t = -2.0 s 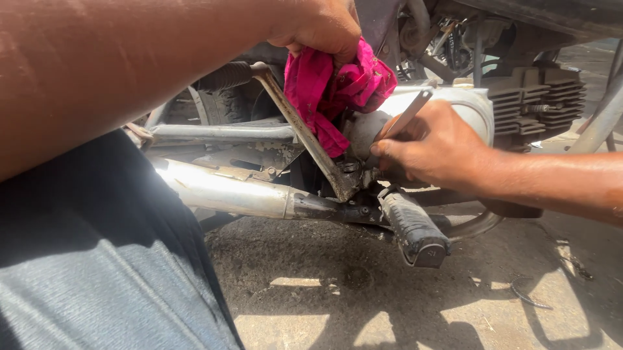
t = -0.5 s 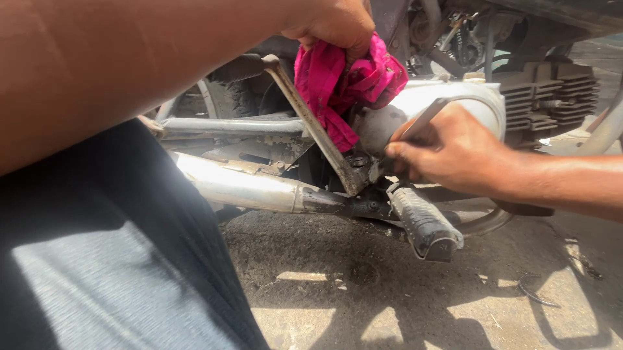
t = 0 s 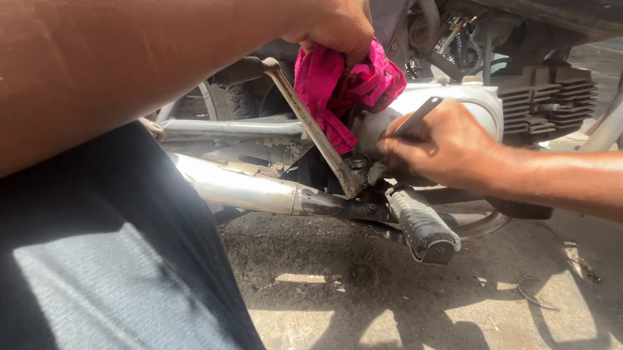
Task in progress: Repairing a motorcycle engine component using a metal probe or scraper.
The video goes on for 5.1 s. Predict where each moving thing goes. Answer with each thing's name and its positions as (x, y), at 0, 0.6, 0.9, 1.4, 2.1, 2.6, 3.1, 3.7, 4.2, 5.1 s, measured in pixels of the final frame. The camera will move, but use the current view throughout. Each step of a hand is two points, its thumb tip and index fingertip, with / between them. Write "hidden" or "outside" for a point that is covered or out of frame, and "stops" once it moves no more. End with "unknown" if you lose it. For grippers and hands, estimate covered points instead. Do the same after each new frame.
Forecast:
pink rag: (343, 86) (335, 91) (346, 85) (346, 85) (348, 86) (352, 85) (353, 87) (421, 135) (402, 168) (402, 163)
thin metal scraper blade: (409, 126) (392, 152) (441, 101) (442, 112) (475, 121) (474, 128) (453, 145) (550, 21) (599, 17) outside
left hand: (345, 72)/(354, 66) (345, 74)/(349, 68) (352, 67)/(360, 66) (353, 69)/(359, 67) (355, 75)/(361, 70) (358, 77)/(364, 75) (364, 80)/(368, 75) (433, 118)/(394, 87) (420, 126)/(407, 113) (408, 137)/(387, 102)
right hand: (385, 155)/(382, 153) (386, 160)/(386, 157) (409, 127)/(413, 138) (425, 154)/(437, 162) (447, 141)/(441, 150) (460, 145)/(454, 155) (439, 153)/(461, 166) (526, 44)/(521, 61) (565, 45)/(560, 66) (588, 33)/(577, 51)

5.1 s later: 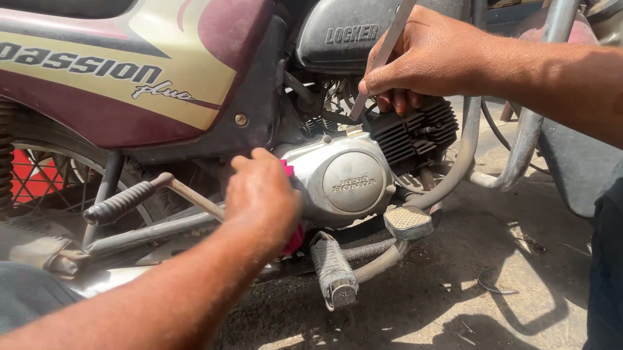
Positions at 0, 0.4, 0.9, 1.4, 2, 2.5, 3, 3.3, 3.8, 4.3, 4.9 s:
pink rag: (292, 214) (329, 207) (276, 212) (303, 207) (316, 219) (291, 211) (320, 212) (287, 218) (311, 200) (318, 167) (308, 189)
thin metal scraper blade: (383, 55) (385, 65) (369, 71) (366, 80) (367, 78) (378, 66) (364, 70) (346, 77) (360, 64) (366, 85) (371, 48)
left hand: (288, 191)/(261, 169) (315, 201)/(310, 196) (340, 197)/(296, 190) (280, 187)/(279, 181) (360, 203)/(346, 200) (271, 178)/(264, 173) (294, 183)/(278, 183) (347, 203)/(346, 197) (365, 196)/(366, 188) (301, 129)/(296, 125) (320, 126)/(316, 138)
right hand: (363, 84)/(368, 93) (372, 99)/(374, 108) (351, 109)/(362, 116) (344, 120)/(354, 124) (351, 115)/(356, 121) (360, 102)/(366, 108) (350, 98)/(356, 106) (337, 111)/(340, 116) (345, 97)/(348, 104) (351, 103)/(353, 108) (367, 40)/(376, 52)

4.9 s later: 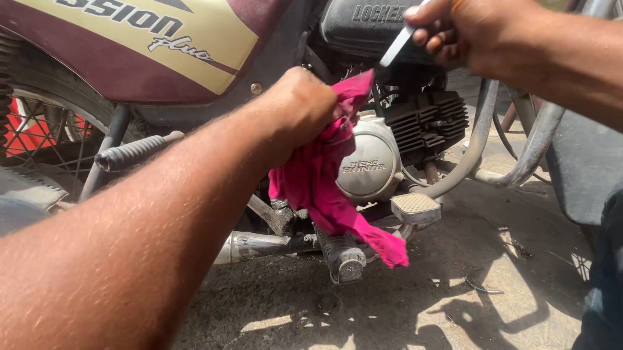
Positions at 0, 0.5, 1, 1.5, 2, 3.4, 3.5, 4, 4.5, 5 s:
pink rag: (321, 170) (347, 144) (323, 145) (266, 80) (377, 104) (138, 231) (130, 229) (166, 235) (129, 213) (160, 220)
thin metal scraper blade: (407, 32) (392, 44) (376, 89) (396, 60) (399, 72) (252, 254) (265, 255) (276, 253) (264, 228) (269, 207)
kick-start lever with rubber grip: (175, 138) (175, 138) (175, 138) (175, 138) (175, 138) (196, 205) (184, 204) (188, 211) (208, 218) (202, 209)
left hand: (343, 107)/(336, 119) (335, 88)/(341, 81) (306, 78)/(313, 75) (285, 45)/(306, 51) (357, 28)/(384, 68) (164, 212)/(153, 224) (165, 218)/(153, 225) (207, 220)/(177, 229) (217, 206)/(226, 201) (241, 180)/(246, 179)
right hand: (405, 23)/(411, 38) (363, 68)/(352, 72) (395, 75)/(367, 70) (392, 66)/(391, 90) (362, 48)/(365, 65) (252, 239)/(251, 254) (253, 241)/(250, 254) (261, 217)/(253, 241) (258, 216)/(253, 247) (268, 199)/(264, 223)

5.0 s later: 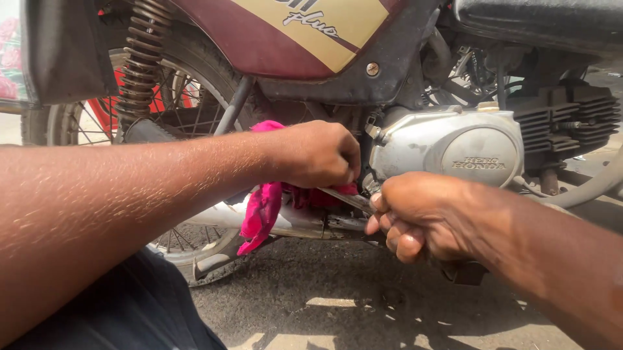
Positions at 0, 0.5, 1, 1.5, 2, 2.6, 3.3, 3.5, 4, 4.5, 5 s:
pink rag: (271, 194) (281, 199) (274, 199) (273, 198) (274, 198) (263, 192) (269, 148) (272, 148) stops
thin metal scraper blade: (376, 200) (378, 201) (377, 214) (373, 211) (384, 220) (374, 228) (380, 221) stops
kick-start lever with rubber grip: (331, 192) (341, 194) (334, 193) (334, 193) (334, 192) (337, 188) (255, 154) (257, 154) stops
left hand: (355, 167)/(356, 167) (335, 189)/(335, 181) (329, 186)/(336, 182) (330, 186)/(337, 182) (332, 188)/(340, 183) (351, 222)/(355, 188) (373, 218)/(355, 190) (373, 218)/(355, 190) (370, 223)/(357, 192) (368, 225)/(357, 195) (374, 226)/(355, 196)
right hand: (376, 191)/(368, 216) (372, 197)/(363, 217) (363, 224)/(359, 258) (366, 220)/(362, 259) (389, 230)/(384, 252) (376, 239)/(383, 247) (387, 226)/(387, 225) (385, 224)/(383, 227) stops

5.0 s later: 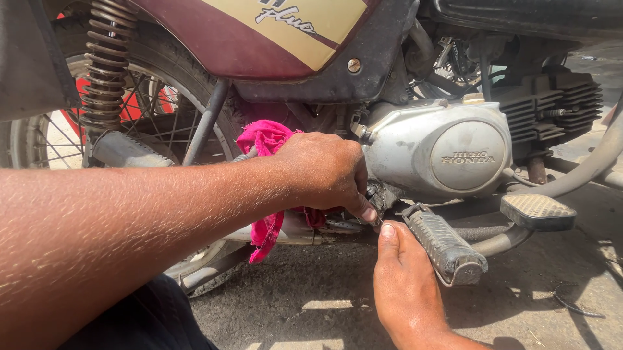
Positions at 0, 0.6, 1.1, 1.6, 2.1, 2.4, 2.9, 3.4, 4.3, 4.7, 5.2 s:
pink rag: (265, 156) (268, 158) (266, 153) (271, 152) (273, 142) (273, 142) (276, 136) (284, 135) (281, 130) stops
thin metal scraper blade: (379, 223) (379, 218) (377, 215) (376, 215) (372, 213) (371, 213) (372, 213) (375, 208) (373, 206) (372, 207) (388, 210)
kick-start lever with rubber grip: (249, 155) (253, 155) (253, 149) (253, 151) (255, 143) (255, 143) (257, 137) (260, 137) (257, 132) stops
left hand: (368, 226)/(349, 197) (365, 220)/(351, 192) (367, 215)/(353, 191) (363, 211)/(356, 191) (360, 211)/(355, 192) (360, 210)/(357, 193) (362, 207)/(358, 187) (361, 205)/(353, 183) (357, 203)/(361, 188) (352, 187)/(352, 178) (367, 190)/(368, 174)
right hand: (384, 225)/(378, 230) (383, 222)/(376, 233) (385, 220)/(376, 229) (380, 218)/(374, 238) (379, 220)/(373, 246) (381, 216)/(374, 236) (379, 214)/(370, 243) (378, 215)/(370, 244) (378, 214)/(371, 242) (377, 214)/(368, 237) (392, 225)/(381, 249)

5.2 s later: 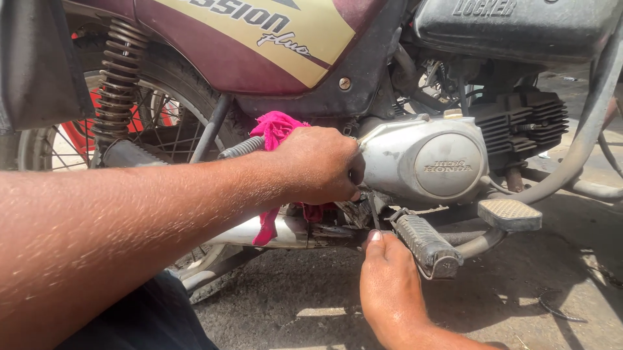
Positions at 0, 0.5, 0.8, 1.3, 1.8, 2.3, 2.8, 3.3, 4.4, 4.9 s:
pink rag: (276, 141) (278, 142) (276, 145) (285, 182) (285, 187) (286, 180) (290, 183) (297, 182) (277, 227) (283, 214)
thin metal scraper blade: (375, 216) (363, 216) (363, 219) (371, 203) (343, 192) (338, 274) (359, 257) hidden (376, 203) (375, 200)
kick-start lever with rubber grip: (256, 143) (257, 141) (256, 146) (309, 181) (307, 178) (308, 174) (311, 179) (319, 177) (298, 210) (315, 213)
left hand: (354, 196)/(356, 182) (355, 205)/(358, 194) (354, 203)/(358, 193) (309, 122)/(331, 132) (297, 161)/(296, 148) (289, 154)/(298, 143) (291, 147)/(292, 142) (298, 143)/(286, 137) (272, 183)/(258, 186) (269, 165)/(251, 171)
right hand: (378, 230)/(369, 254) (363, 227)/(351, 245) (363, 226)/(350, 245) (363, 216)/(354, 243) (349, 199)/(334, 212) (323, 245)/(317, 263) (348, 237)/(341, 247) (388, 207)/(387, 217) (411, 202)/(393, 196) (399, 207)/(387, 202)

